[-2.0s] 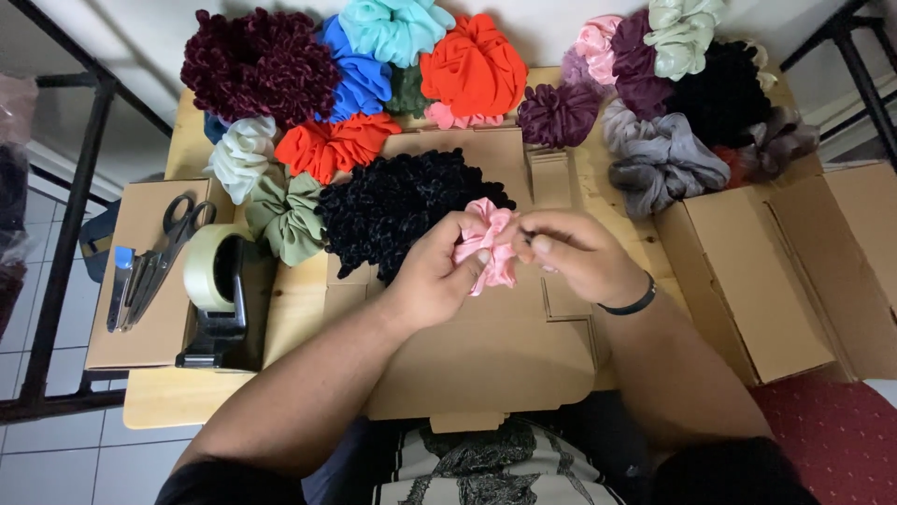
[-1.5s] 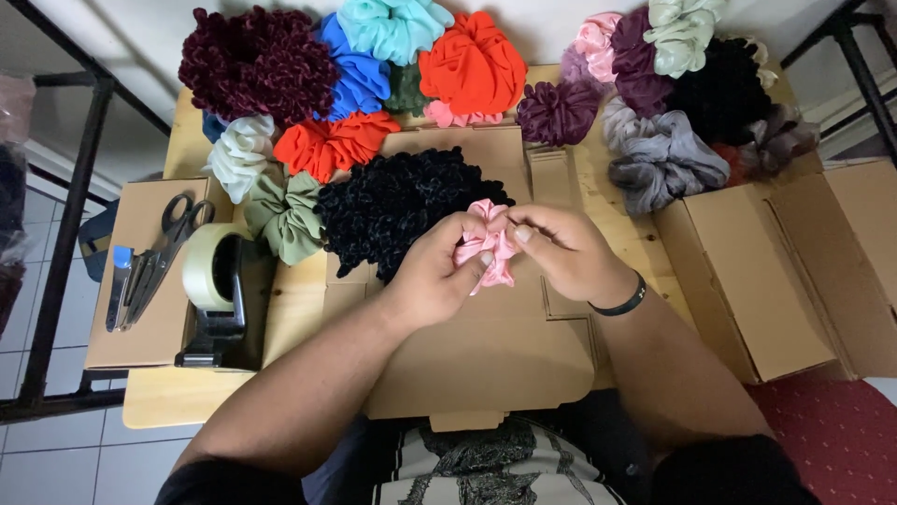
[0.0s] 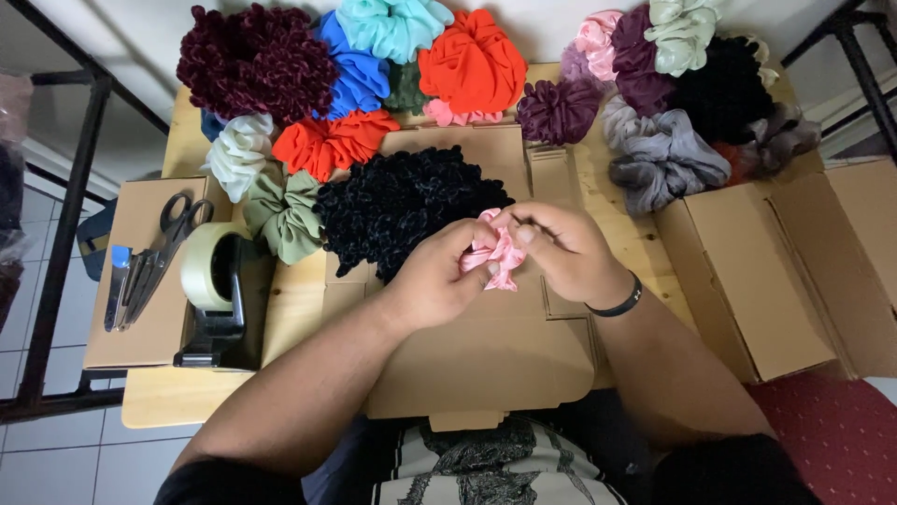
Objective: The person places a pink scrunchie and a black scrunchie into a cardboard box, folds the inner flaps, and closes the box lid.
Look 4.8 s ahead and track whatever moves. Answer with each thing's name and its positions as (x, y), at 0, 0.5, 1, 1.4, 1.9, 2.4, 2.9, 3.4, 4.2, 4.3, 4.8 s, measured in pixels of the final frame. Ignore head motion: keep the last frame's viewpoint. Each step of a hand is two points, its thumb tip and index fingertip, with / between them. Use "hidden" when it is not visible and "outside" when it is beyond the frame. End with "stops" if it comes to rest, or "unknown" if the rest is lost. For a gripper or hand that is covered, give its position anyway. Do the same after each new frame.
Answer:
pink satin scrunchie: (493, 250) (491, 247) (485, 243) (503, 258) (491, 233) (489, 236) (499, 227) (499, 216) (482, 217) (482, 220) (493, 245)
small black thread snips: hidden hidden (531, 225) (539, 223) (533, 218) (529, 214) (522, 201) (548, 213) (517, 249) (517, 245) (537, 217)
left hand: (494, 264)/(492, 247) (492, 261)/(491, 245) (488, 255)/(488, 226) (511, 298)/(521, 258) (496, 262)/(497, 210) (495, 274)/(496, 214) (507, 269)/(508, 228) (509, 256)/(514, 202) (501, 273)/(503, 198) (502, 277)/(503, 202) (496, 268)/(503, 210)
right hand: (512, 225)/(493, 221) (514, 218)/(497, 228) (511, 224)/(506, 219) (515, 219)/(507, 218) (514, 222)/(501, 248) (515, 215)/(509, 208) (509, 201)/(504, 201) (559, 177)/(522, 186) (489, 256)/(482, 238) (499, 242)/(493, 244) (516, 213)/(510, 213)

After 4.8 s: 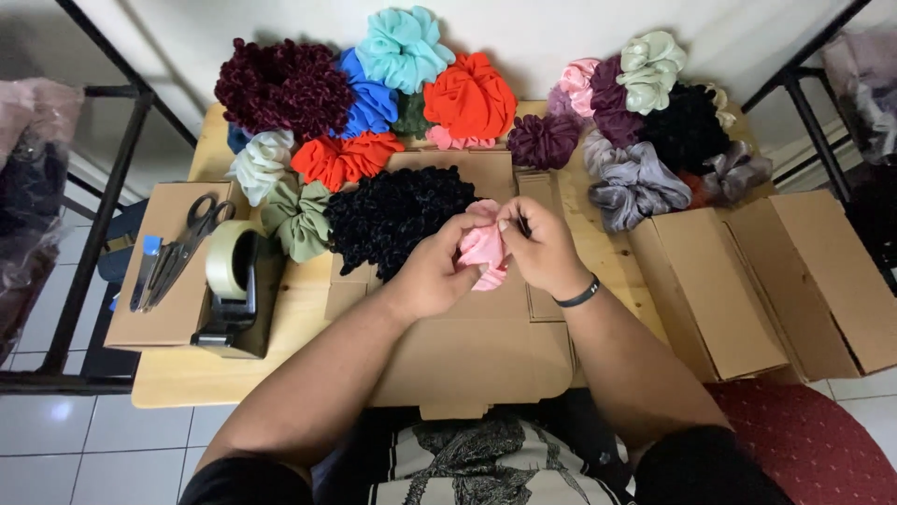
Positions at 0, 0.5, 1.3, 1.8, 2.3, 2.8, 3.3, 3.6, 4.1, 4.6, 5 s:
pink satin scrunchie: (484, 245) (467, 315) (449, 335) (458, 331) (466, 340) (464, 340) (508, 278) stops
large black fuzzy scrunchie: (398, 219) (398, 219) (398, 219) (398, 219) (398, 219) (398, 219) (398, 219) (429, 221) (424, 244) stops
small black thread snips: (523, 224) hidden hidden (505, 329) (517, 324) (514, 324) (574, 253) (577, 250) hidden hidden hidden
left hand: (486, 266)/(492, 215) (473, 314)/(470, 263) (467, 361)/(471, 305) (468, 369)/(468, 306) (473, 372)/(469, 305) (472, 349)/(465, 292) (444, 269)/(439, 240) (424, 259)/(413, 181) (387, 204)/(381, 177) (350, 220)/(327, 198) (360, 217)/(338, 200)
right hand: (504, 221)/(499, 221) (488, 312)/(469, 324) (488, 324)/(469, 339) (486, 326)/(482, 328) (492, 321)/(482, 320) (483, 323)/(479, 308) (570, 263)/(575, 235) (581, 260)/(575, 226) (516, 262)/(504, 242) (526, 214)/(550, 189) (539, 208)/(551, 211)

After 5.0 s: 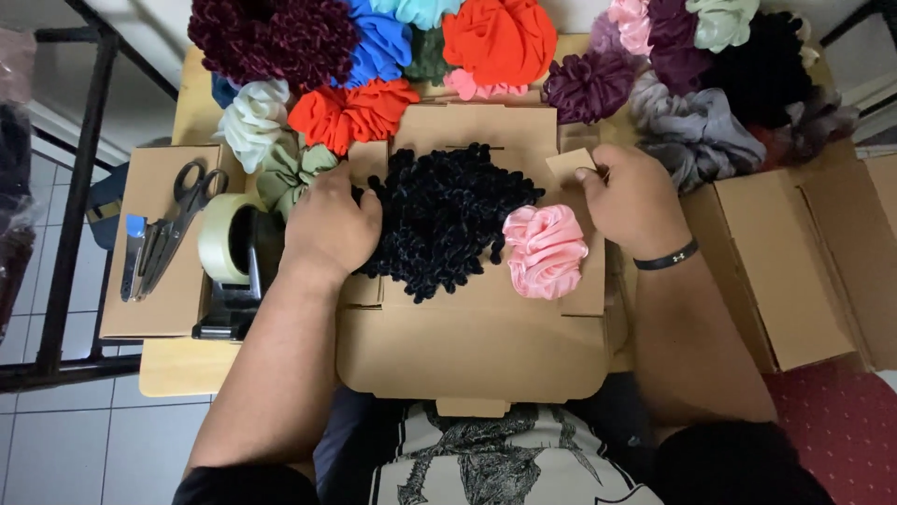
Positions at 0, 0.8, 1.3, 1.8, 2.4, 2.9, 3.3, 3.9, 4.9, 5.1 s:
large black fuzzy scrunchie: (446, 217) (446, 217) (446, 217) (446, 217) (446, 217) (446, 217) (446, 217) (456, 290) (471, 287) (478, 297)
brown cardboard mailer box: (472, 274) (486, 250) (481, 253) (477, 265) (482, 285) (484, 289) (486, 288) (475, 294) stops
left hand: (373, 189)/(346, 167) (372, 185)/(348, 171) (352, 152)/(358, 157) (405, 181)/(376, 152) (397, 177)/(395, 179) (419, 197)/(413, 161) (419, 191)/(414, 168) (453, 227)/(432, 183) (451, 208)/(443, 208) (450, 216)/(438, 209)
right hand: (579, 174)/(592, 177) (642, 136)/(646, 151) (606, 135)/(600, 143) (536, 168)/(555, 146) (550, 215)/(547, 203) (538, 218)/(535, 198) (531, 199)/(540, 149) (490, 325)/(487, 293) (495, 371)/(491, 354) (500, 393)/(522, 377)

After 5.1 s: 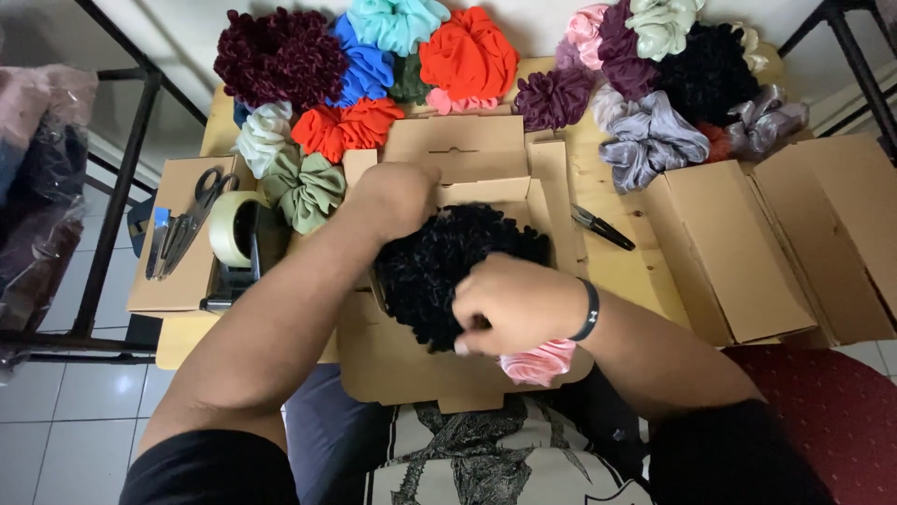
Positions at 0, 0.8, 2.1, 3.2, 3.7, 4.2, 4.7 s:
pink satin scrunchie: (537, 361) (537, 361) (593, 371) (461, 207) (469, 192) (476, 192) (492, 182)
large black fuzzy scrunchie: (446, 269) (439, 319) (469, 248) (412, 288) (393, 278) (381, 265) (340, 406)
brown cardboard mailer box: (462, 285) (457, 264) (463, 265) (448, 268) (430, 254) (433, 247) (439, 254)
left hand: (428, 206)/(419, 201) (428, 209)/(423, 195) (452, 274)/(461, 216) (407, 265)/(422, 228) (399, 267)/(394, 184) (381, 222)/(382, 150) (406, 237)/(383, 148)
right hand: (461, 349)/(482, 336) (472, 332)/(483, 319) (604, 375)/(609, 356) (482, 230)/(476, 199) (472, 224)/(461, 192) (479, 226)/(467, 199) (487, 171)/(494, 143)

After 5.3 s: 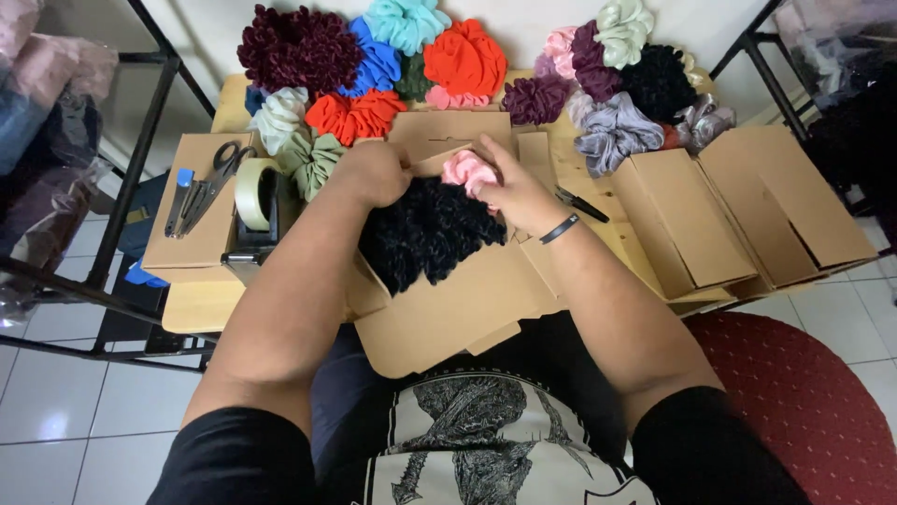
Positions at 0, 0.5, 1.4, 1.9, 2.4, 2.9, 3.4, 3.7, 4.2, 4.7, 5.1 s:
pink satin scrunchie: (468, 171) (399, 199) stops
brown cardboard mailer box: (448, 252) (461, 229) (434, 154) (465, 179) (459, 192) (450, 143) (453, 162) (453, 167) (455, 173) (451, 159) (452, 160)
left hand: (415, 171)/(411, 162) (367, 164)/(379, 161) (377, 228)/(340, 208) (370, 216)/(356, 176) (405, 199)/(403, 199) (403, 142)/(361, 122) (312, 133)/(366, 112) (345, 133)/(361, 117) (373, 148)/(381, 132) (357, 140)/(363, 123) (358, 144)/(368, 137)
right hand: (478, 190)/(485, 135) (647, 148)/(572, 145) (465, 268)/(528, 203) (530, 223)/(548, 165) (517, 183)/(507, 181) (500, 131)/(524, 111) (583, 107)/(525, 93) (558, 159)/(535, 154) (540, 156)/(531, 135) (546, 119)/(539, 136) (532, 112)/(519, 102)

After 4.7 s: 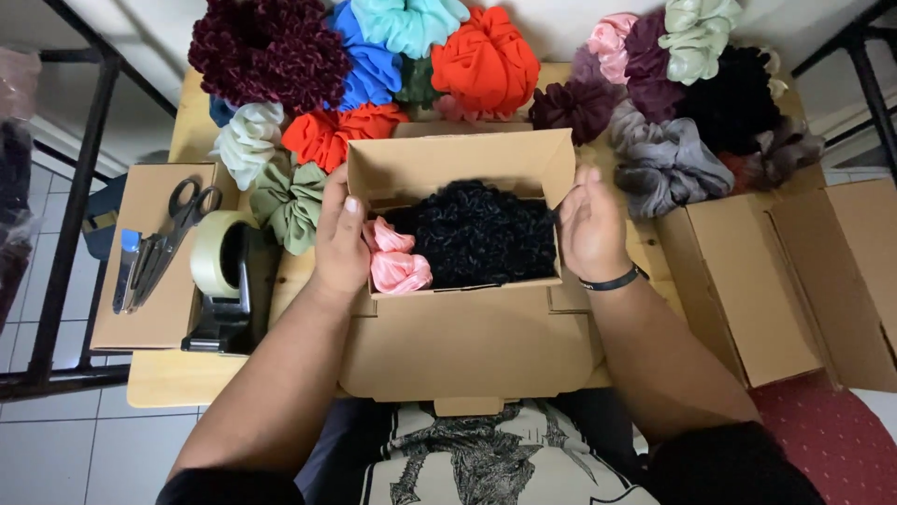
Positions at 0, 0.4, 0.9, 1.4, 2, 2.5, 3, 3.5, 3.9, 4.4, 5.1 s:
pink satin scrunchie: (397, 258) (397, 258) (397, 258) (397, 283) (401, 275) (415, 273) (415, 273) (415, 273) (415, 273) (415, 273) hidden
large black fuzzy scrunchie: (476, 236) (476, 236) (476, 236) (476, 236) (476, 236) (469, 283) (495, 307) (495, 307) (495, 307) hidden hidden
brown cardboard mailer box: (462, 219) (463, 229) (466, 246) (468, 259) (474, 263) (476, 264) (477, 278) (473, 297) (474, 303) (478, 313) (479, 312)
left hand: (345, 195)/(354, 162) (346, 199)/(360, 179) (398, 228)/(379, 204) (406, 286)/(367, 219) (365, 267)/(369, 235) (399, 276)/(374, 238) (419, 308)/(379, 248) (430, 322)/(388, 261) (397, 342)/(401, 304) (413, 363)/(413, 328) (453, 342)/(448, 330)
right hand: (586, 174)/(575, 195) (571, 183)/(555, 168) (533, 240)/(528, 205) (564, 257)/(546, 206) (411, 311)/(433, 306) (480, 299)/(474, 280) (584, 257)/(603, 235) (555, 295)/(560, 249) (570, 298)/(553, 266) (566, 315)/(547, 287) (524, 333)/(525, 314)

